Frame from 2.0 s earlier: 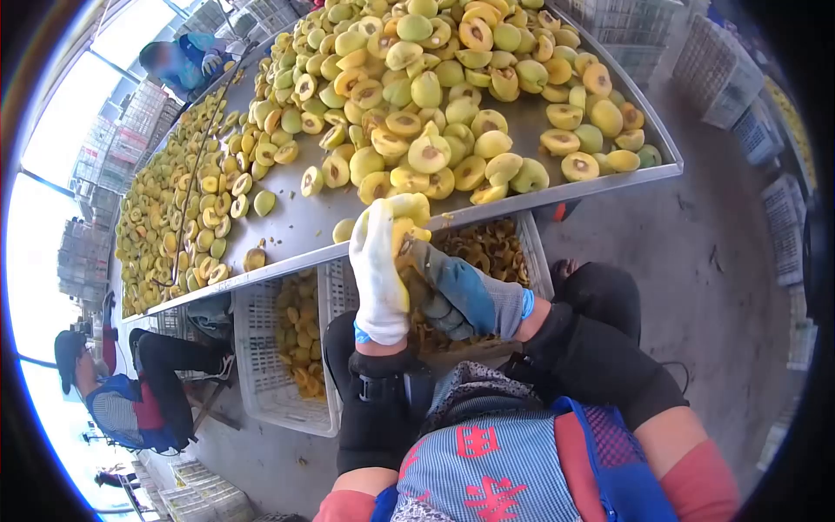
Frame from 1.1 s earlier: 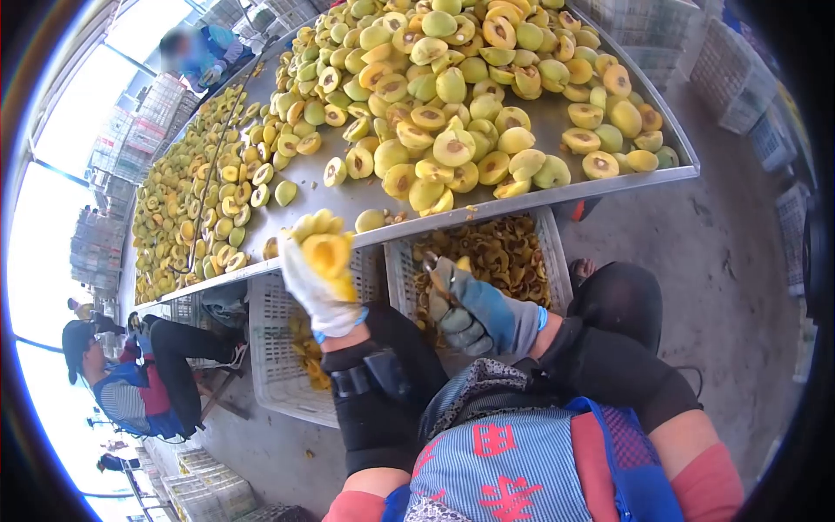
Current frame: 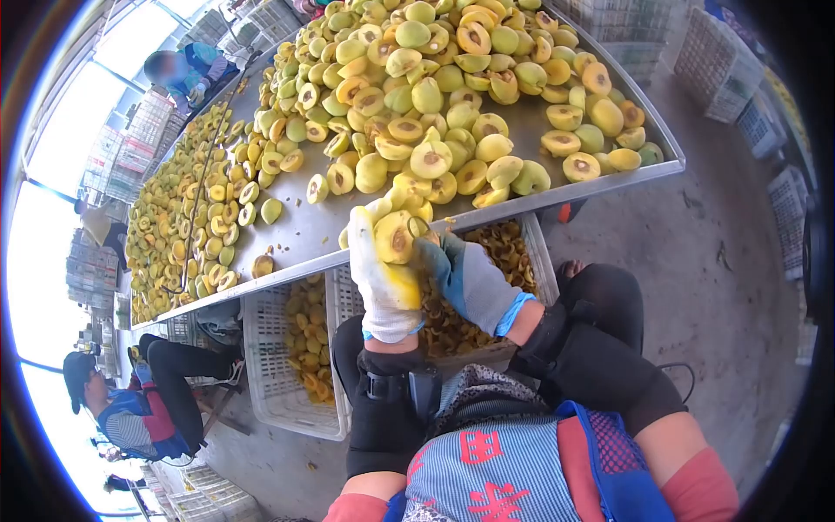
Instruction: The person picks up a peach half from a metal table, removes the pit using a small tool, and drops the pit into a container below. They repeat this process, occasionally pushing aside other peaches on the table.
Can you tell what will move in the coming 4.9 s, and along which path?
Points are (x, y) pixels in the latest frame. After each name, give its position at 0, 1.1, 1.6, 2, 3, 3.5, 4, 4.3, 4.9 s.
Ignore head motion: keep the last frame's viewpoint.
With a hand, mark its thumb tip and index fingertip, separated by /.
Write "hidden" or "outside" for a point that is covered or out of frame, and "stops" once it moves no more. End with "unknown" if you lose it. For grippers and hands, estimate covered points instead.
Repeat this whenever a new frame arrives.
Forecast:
small metal pitting tool: (423, 232) (406, 292) (413, 250) (416, 233) (410, 246) (408, 263) (412, 276) (413, 257) (411, 271)
yellow peach half: (397, 236) (386, 254) hidden hidden hidden hidden hidden hidden hidden
yellow peach half: (339, 177) (339, 177) (339, 177) (348, 169) (402, 236) (403, 254) stops
left hand: (417, 228)/(391, 205) (347, 219)/(375, 223) (328, 208)/(309, 188) (359, 167)/(349, 149) (369, 224)/(392, 207) (374, 234)/(401, 220) (377, 241)/(403, 228) (373, 237)/(404, 212) (368, 238)/(412, 232)
right hand: (419, 252)/(423, 247) (416, 270)/(429, 330) (421, 251)/(426, 305) (420, 256)/(408, 260) (413, 259)/(394, 266) (408, 277)/(392, 286) (407, 291)/(399, 290) (413, 274)/(403, 279) (410, 290)/(419, 283)

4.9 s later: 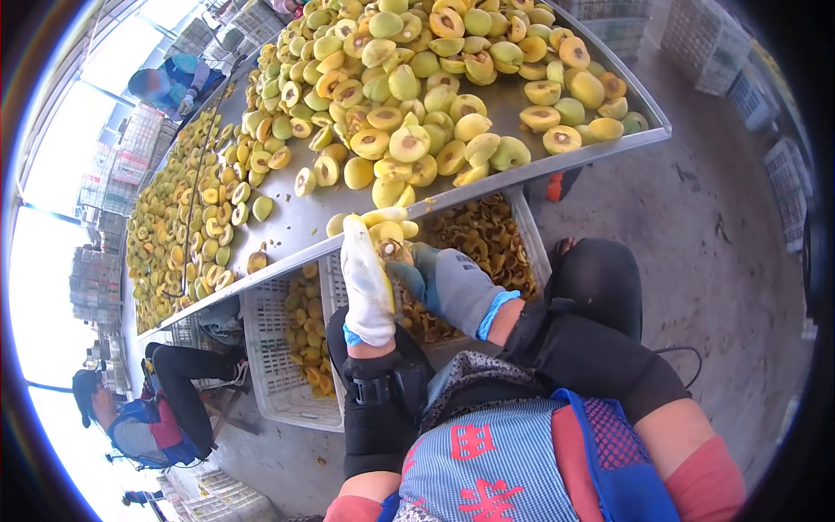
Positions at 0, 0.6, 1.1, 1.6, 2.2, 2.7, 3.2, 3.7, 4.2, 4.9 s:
small metal pitting tool: (393, 252) (388, 257) (390, 263) (397, 237) (396, 210) (399, 220) (396, 235) (400, 236) (396, 246) (389, 262)
yellow-green peach half: (359, 172) (359, 172) (359, 172) (359, 172) (360, 205) (385, 217) (384, 230) (382, 231) (383, 239) (390, 244)
left hand: (347, 221)/(392, 214) (354, 219)/(395, 213) (350, 208)/(386, 219) (343, 193)/(331, 167) (328, 184)/(360, 173) (382, 210)/(378, 190) (356, 222)/(374, 201) (350, 213)/(379, 196) (348, 219)/(374, 208) (371, 207)/(403, 230)
right hand: (392, 270)/(403, 264) (390, 260)/(389, 286) (401, 262)/(423, 315) (407, 241)/(416, 293) (396, 231)/(391, 233) (401, 238)/(386, 249) (395, 249)/(388, 262) (393, 250)/(397, 251) (389, 259)/(389, 268) (394, 260)/(420, 306)

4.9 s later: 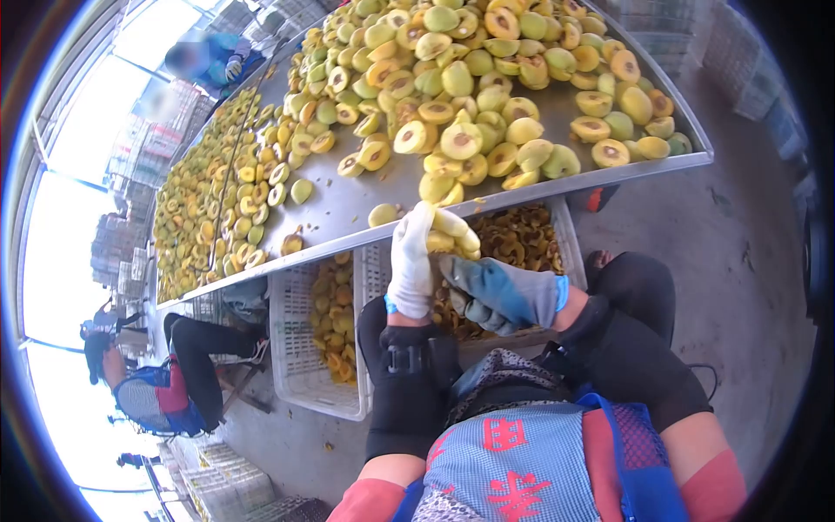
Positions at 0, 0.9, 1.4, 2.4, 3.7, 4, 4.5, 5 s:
small metal pitting tool: (437, 260) (459, 226) (449, 219) (445, 245) (443, 262) (450, 273) (446, 233) (449, 222)
yellow peach half: (442, 166) (442, 162) (430, 218) (431, 237) (450, 247) (404, 243) hidden hidden
yellow peach half: (410, 137) (410, 137) (410, 137) (410, 137) (410, 137) (410, 137) (410, 137) (378, 175)
left hand: (424, 202)/(453, 228) (440, 166)/(427, 151) (403, 193)/(428, 181) (385, 218)/(424, 201) (436, 207)/(471, 237) (362, 213)/(395, 206) (401, 161)/(368, 150) (399, 175)/(382, 162)
right hand: (443, 258)/(463, 307) (460, 226)/(458, 273) (447, 236)/(440, 236) (439, 259)/(434, 257) (448, 261)/(463, 311) (462, 242)/(464, 308) (453, 242)/(452, 289) (451, 245)/(440, 242)

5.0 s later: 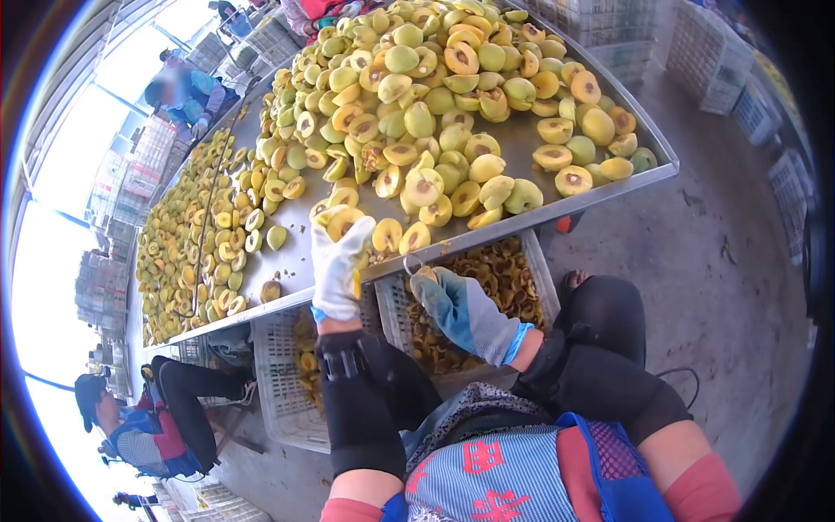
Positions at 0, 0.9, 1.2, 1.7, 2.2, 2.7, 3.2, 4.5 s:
small metal pitting tool: (416, 268) (412, 286) (405, 292) (416, 307) (415, 278) (411, 273) (407, 278) (407, 296)
yellow peach half: (346, 226) (405, 276) (406, 281) (395, 276) hidden hidden hidden hidden
yellow-green peach half: (351, 267) (351, 267) (351, 267) (351, 267) (351, 267) (339, 262) (395, 276) (410, 294)
left hand: (365, 224)/(349, 211) (373, 260)/(392, 248) (380, 256)/(407, 253) (358, 242)/(384, 248) (320, 267)/(303, 266) (348, 243)/(337, 228) (365, 248)/(394, 233) (384, 262)/(413, 264)
right hand: (419, 290)/(409, 287) (408, 300)/(404, 300) (407, 304)/(407, 313) (426, 287)/(436, 340) (425, 280)/(428, 330) (419, 285)/(412, 304) (401, 296)/(403, 287) (413, 307)/(397, 319)

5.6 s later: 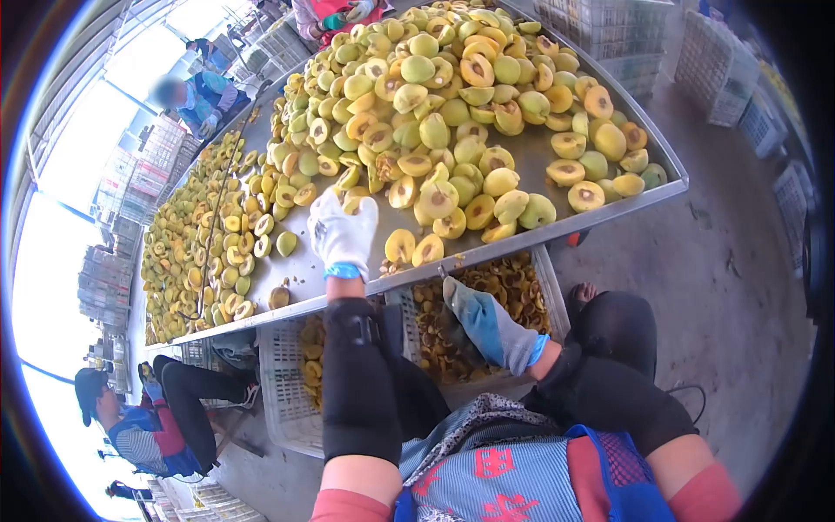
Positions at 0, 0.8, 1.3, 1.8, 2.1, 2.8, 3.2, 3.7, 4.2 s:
small metal pitting tool: (444, 273) (426, 277) (424, 292) (427, 309) (426, 309) (423, 312) (428, 322) (430, 307) (423, 284)
yellow peach half: (355, 201) (412, 273) (414, 284) (415, 299) (417, 298) (426, 301) (416, 298) hidden hidden
left hand: (372, 202)/(336, 190) (388, 251)/(414, 241) (400, 267)/(415, 254) (392, 267)/(424, 276) (385, 277)/(419, 276) (404, 276)/(442, 290) (389, 265)/(418, 281) (281, 310)/(275, 304) (391, 209)/(369, 197)
right hand: (451, 285)/(438, 311) (423, 295)/(423, 288) (419, 312)/(432, 300) (423, 324)/(425, 311) (420, 325)/(417, 320) (421, 327)/(417, 332) (437, 304)/(449, 356) (437, 300)/(439, 349) (433, 290)/(420, 326)

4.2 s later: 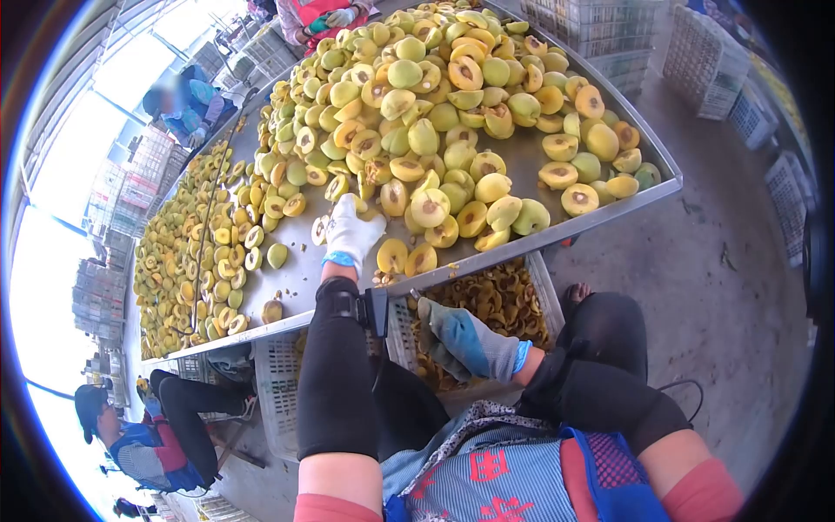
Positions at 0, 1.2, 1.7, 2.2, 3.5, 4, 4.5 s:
small metal pitting tool: (417, 296) (420, 302) (415, 318) (429, 324) (421, 315) (416, 291) (414, 310)
yellow peach half: (367, 214) (417, 298) (418, 312) (419, 304) hidden hidden hidden
pale yellow peach half: (321, 230) (321, 230) (321, 230) (321, 230) (351, 231) (398, 292) (407, 303)
left hand: (381, 219)/(359, 207) (378, 277)/(395, 257) (388, 274)/(407, 259) (383, 274)/(406, 252) (359, 224)/(351, 215) (397, 275)/(389, 253) (378, 275)/(405, 270)
right hand: (428, 302)/(416, 339) (418, 315)/(408, 321) (415, 323)/(416, 354) (441, 299)/(446, 354) (415, 327)/(430, 321) (413, 308)/(419, 299) (410, 324)/(410, 323)

